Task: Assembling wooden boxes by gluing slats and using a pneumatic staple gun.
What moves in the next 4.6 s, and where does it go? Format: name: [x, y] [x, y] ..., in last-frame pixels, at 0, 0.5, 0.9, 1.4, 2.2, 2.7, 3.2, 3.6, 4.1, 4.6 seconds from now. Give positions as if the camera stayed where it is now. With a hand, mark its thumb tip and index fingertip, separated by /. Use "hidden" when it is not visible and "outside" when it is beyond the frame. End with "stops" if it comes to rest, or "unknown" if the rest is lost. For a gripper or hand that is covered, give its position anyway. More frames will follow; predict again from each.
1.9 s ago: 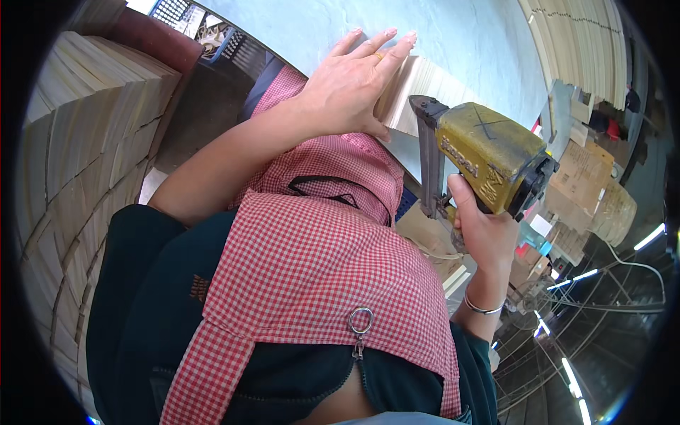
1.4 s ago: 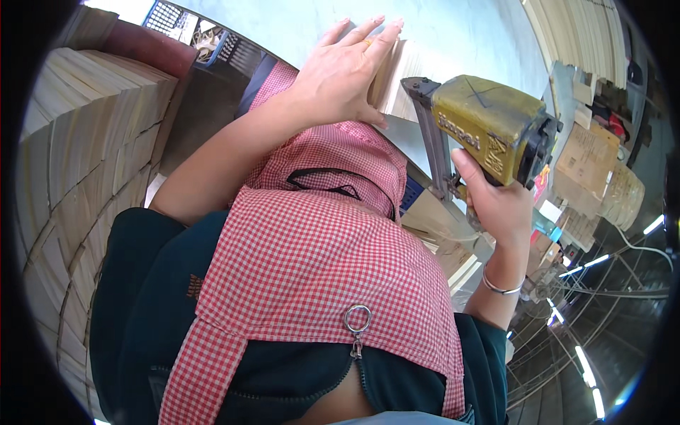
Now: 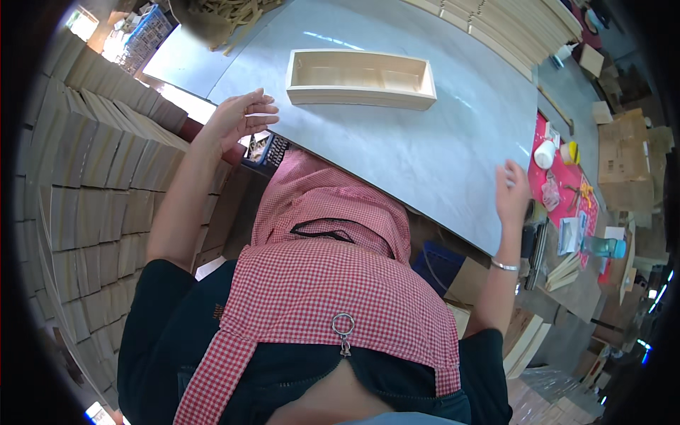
long open wooden box: [361, 79] [361, 81] [337, 83] [340, 80] [349, 82] stops
left hand: [268, 94]/[274, 108] [286, 139]/[289, 141] [391, 135]/[376, 107] [398, 126]/[382, 121] [393, 134]/[379, 120] stops
right hand: [498, 172]/[506, 163] [411, 67]/[415, 67] [400, 84]/[410, 97] [398, 84]/[407, 95] [402, 117]/[401, 116] [402, 116]/[405, 112] [410, 117]/[413, 109] [407, 116]/[408, 107] [417, 111]/[416, 106] [418, 111]/[417, 105]

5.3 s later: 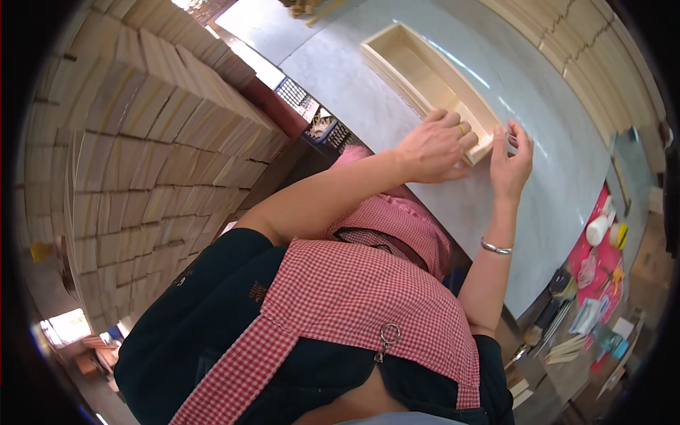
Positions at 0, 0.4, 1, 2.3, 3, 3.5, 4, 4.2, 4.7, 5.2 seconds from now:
long open wooden box: [430, 90] [445, 111] [432, 107] [429, 106] [440, 114] [383, 88] hidden [43, 150] hidden hidden
left hand: [462, 164]/[458, 143] [397, 80]/[399, 65] [378, 69]/[377, 76] [368, 65]/[375, 69] [361, 119]/[360, 135] [387, 156]/[390, 149] unknown
right hand: [501, 132]/[508, 128] [501, 142]/[510, 132] [373, 101]/[407, 51] [375, 102]/[410, 53] [500, 129]/[508, 140] [456, 125]/[455, 130] [413, 129]/[415, 130] [408, 138]/[411, 137] [412, 150]/[417, 143] [546, 160]/[551, 160]

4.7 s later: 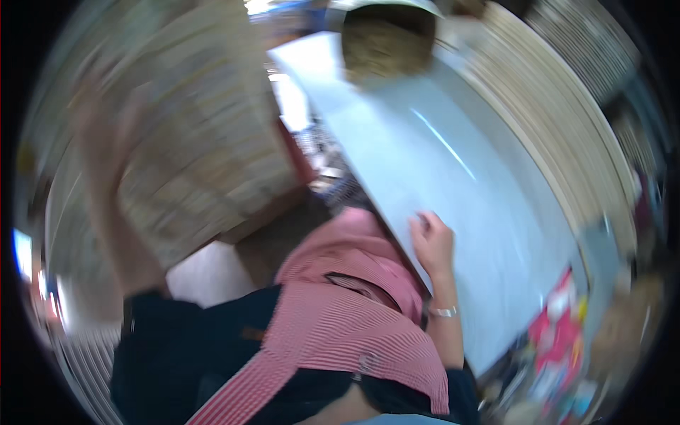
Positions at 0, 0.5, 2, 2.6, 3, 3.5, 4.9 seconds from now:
grooved wooden slat: hidden hidden [610, 118] [596, 110] [602, 114] [495, 224] [432, 243]
left hand: [131, 87]/[122, 60] [362, 163]/[351, 168] [545, 56]/[555, 43] [532, 55]/[537, 47] [528, 47]/[532, 39] [422, 141]/[443, 128] [374, 172]/[395, 150]
right hand: [413, 223]/[417, 218] [519, 247]/[524, 247] [623, 168]/[626, 148] [612, 162]/[615, 151] [616, 164]/[622, 150] [531, 268]/[544, 254] [457, 298]/[484, 284]

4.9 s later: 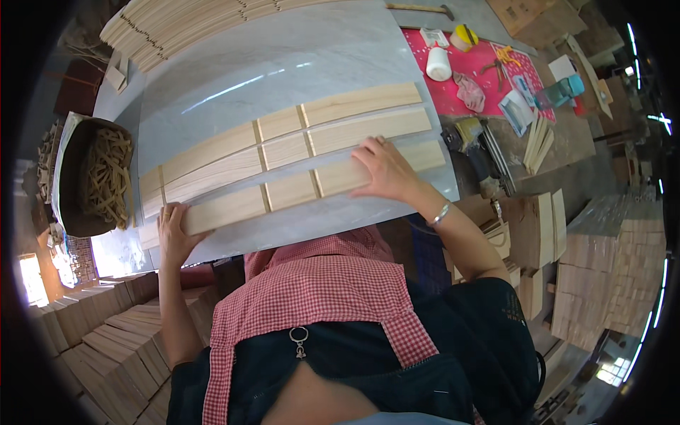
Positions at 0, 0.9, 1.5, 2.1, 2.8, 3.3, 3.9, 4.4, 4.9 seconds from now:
grooved wooden slat: [285, 150] [285, 150] [285, 150] [285, 150] [285, 150] [285, 150] [285, 150] [285, 150] [312, 97]
grooved wooden slat: hidden hidden hidden [294, 166] [294, 166] [314, 161] [308, 164] stops
grooved wooden slat: [290, 191] [289, 163] [294, 151] [305, 200] [308, 191] [323, 188] stops
left hand: [206, 232]/[189, 207] [204, 208]/[190, 183] [202, 195]/[187, 170] [215, 234]/[195, 209] [173, 215]/[152, 215] [177, 211]/[155, 211] [170, 193]/[154, 193] [169, 191]/[152, 192] [164, 164]/[149, 168]
right hand: [354, 192]/[354, 157] [440, 141]/[450, 113] [397, 145]/[395, 121] [402, 188]/[404, 160] [431, 165]/[443, 147] [442, 156]/[452, 142] [430, 135]/[443, 124] [431, 133]/[443, 125] [422, 108]/[432, 104]

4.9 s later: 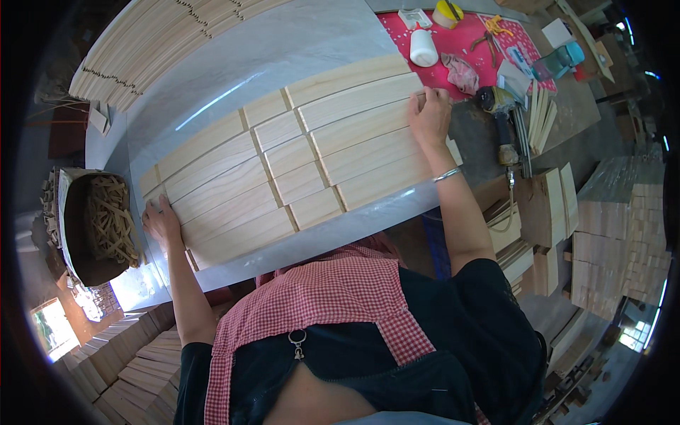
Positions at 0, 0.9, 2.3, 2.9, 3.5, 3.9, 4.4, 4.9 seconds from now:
crumpled pink rag: [461, 73] [461, 73] [461, 73] [461, 73] [461, 73] [461, 73] [464, 71] [478, 76]
left hand: [161, 197]/[149, 203] [159, 186]/[147, 189] [199, 267]/[166, 254] [194, 262]/[166, 249] [329, 110]/[303, 84] [329, 115]/[302, 86] [331, 119]/[301, 92] [335, 125]/[305, 95]
right hand: [412, 98]/[423, 92] [396, 80]/[414, 73] [442, 152]/[448, 139] [440, 131]/[447, 118] [410, 113]/[418, 98] [478, 125]/[490, 109] [467, 90]/[479, 76] [429, 49]/[442, 52]

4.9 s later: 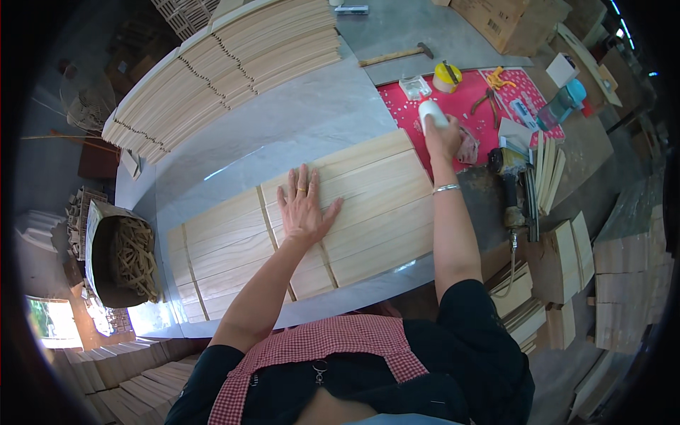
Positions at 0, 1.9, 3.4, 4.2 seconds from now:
white glue bottle with red nozzle: [432, 115] [442, 152] [479, 210] [489, 243]
right hand: [427, 117]/[442, 117] [451, 144]/[452, 151] [487, 201]/[487, 209] [504, 233]/[503, 225]

